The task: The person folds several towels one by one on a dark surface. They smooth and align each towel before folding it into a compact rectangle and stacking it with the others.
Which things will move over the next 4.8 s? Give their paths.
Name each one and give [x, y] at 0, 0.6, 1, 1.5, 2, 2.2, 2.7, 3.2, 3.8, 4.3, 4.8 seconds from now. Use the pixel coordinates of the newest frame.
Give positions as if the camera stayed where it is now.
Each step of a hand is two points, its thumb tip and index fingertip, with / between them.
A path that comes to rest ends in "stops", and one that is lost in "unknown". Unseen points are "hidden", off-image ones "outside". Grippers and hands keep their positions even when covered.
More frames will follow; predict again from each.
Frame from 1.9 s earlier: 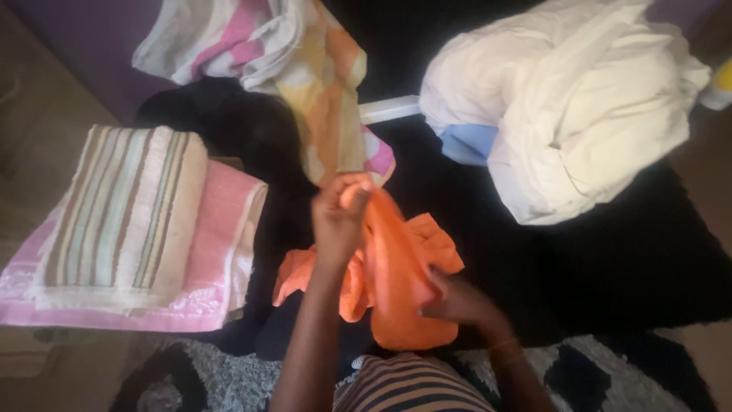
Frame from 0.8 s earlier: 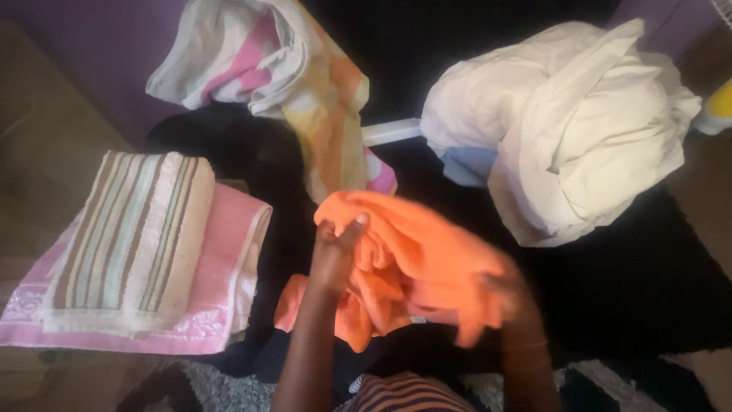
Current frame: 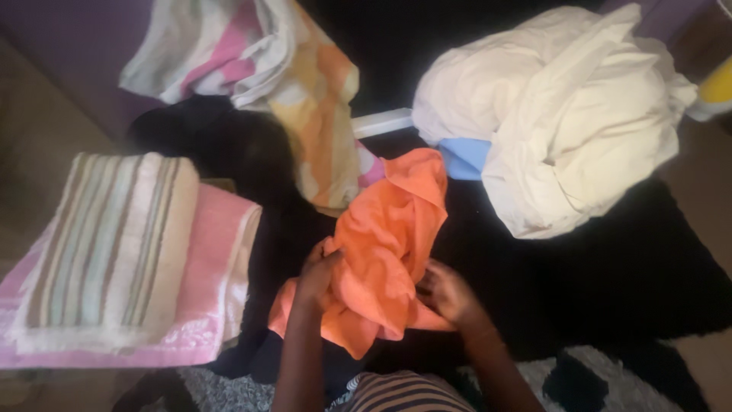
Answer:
orange towel: [375, 254] [380, 253] [382, 262] [384, 257] [407, 253] [416, 250] [418, 223] [424, 235] [412, 224] [390, 164] [411, 201]
left hand: [339, 251]/[334, 239] [269, 233]/[261, 215] [309, 261]/[277, 237] [328, 232]/[317, 239] [228, 223]/[238, 209] [189, 223]/[194, 198] [220, 180]/[200, 127] [208, 153]/[206, 147] [180, 158]/[169, 153] [30, 107]/[7, 123] [112, 122]/[88, 141]
right hand: [432, 260]/[421, 260] [539, 227]/[512, 216] [452, 267]/[449, 256] [435, 277]/[438, 286] [605, 206]/[594, 209] [651, 182]/[630, 172] [698, 169]/[688, 161] [666, 198]/[675, 193] [681, 145]/[681, 143] [719, 49]/[702, 44] [713, 54]/[693, 55]

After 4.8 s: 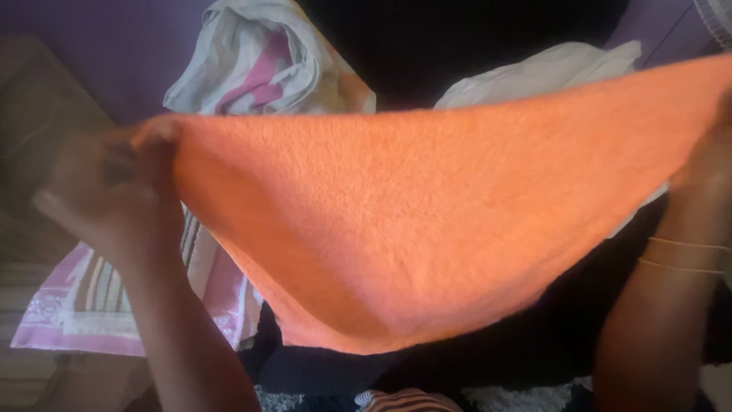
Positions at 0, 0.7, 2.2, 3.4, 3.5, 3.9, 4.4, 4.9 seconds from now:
orange towel: [423, 212] [423, 240] [439, 244] [444, 255] [437, 254] [425, 257] [408, 264] [400, 261]
left hand: [167, 128]/[144, 144] [188, 180]/[177, 175] [181, 189]/[172, 174] [428, 164]/[423, 149] [423, 167]/[418, 151] [409, 177]/[405, 160] [401, 179]/[397, 169] [382, 155]/[374, 159]
right hand: [707, 88]/[688, 88] [705, 110]/[676, 104] [638, 135]/[659, 94] [496, 70]/[501, 47] [471, 86]/[472, 66] [419, 169]/[412, 157] [409, 173]/[407, 161] [436, 269]/[408, 255]

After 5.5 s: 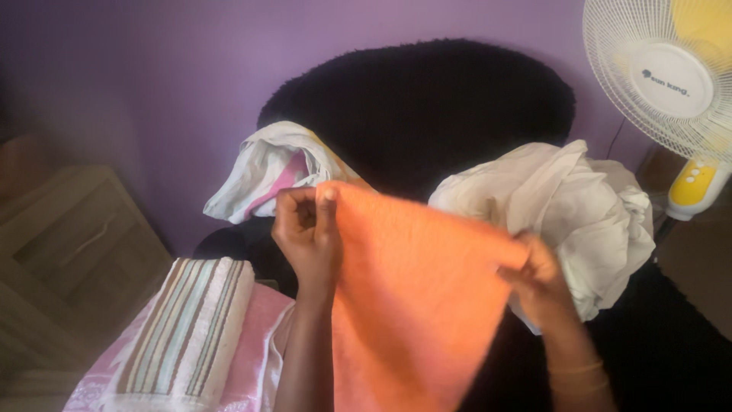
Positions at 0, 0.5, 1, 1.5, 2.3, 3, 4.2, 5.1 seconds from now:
orange towel: [412, 298] [425, 269] [403, 269] [417, 335] [401, 344] [388, 336] [401, 351] [424, 365]
left hand: [329, 190]/[321, 198] [287, 178]/[277, 185] [279, 119]/[274, 123] [336, 388]/[325, 363] [327, 311]/[320, 308] [398, 352]/[371, 322] [360, 338]/[362, 344] [382, 391]/[381, 390]
right hand: [495, 266]/[503, 243] [573, 200]/[583, 183] [473, 135]/[490, 102] [538, 338]/[532, 306] [461, 295]/[459, 271] [403, 336]/[416, 304] [426, 311]/[425, 314] [487, 372]/[482, 369]

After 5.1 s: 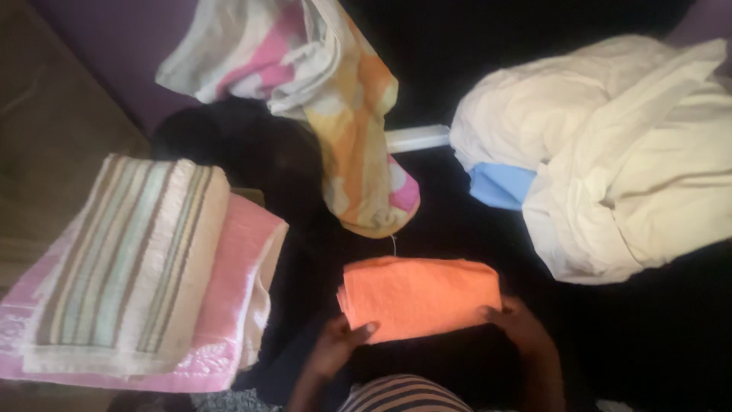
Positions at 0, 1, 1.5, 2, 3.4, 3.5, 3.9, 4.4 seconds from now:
orange towel: [420, 298] [412, 297] [413, 299] [415, 314] [378, 279] [378, 287] [374, 291] [380, 283]
left hand: [374, 323]/[372, 319] [432, 323]/[408, 273] [406, 300]/[369, 265] [400, 325]/[374, 258] [367, 305]/[377, 281] [350, 314]/[362, 289] [319, 300]/[298, 288] [330, 324]/[331, 320]
right hand: [483, 311]/[476, 305] [437, 277]/[452, 254] [455, 275]/[453, 268] [452, 318]/[454, 275] [438, 295]/[436, 293] [436, 307]/[442, 305] [420, 306]/[430, 292] [370, 266]/[373, 244]

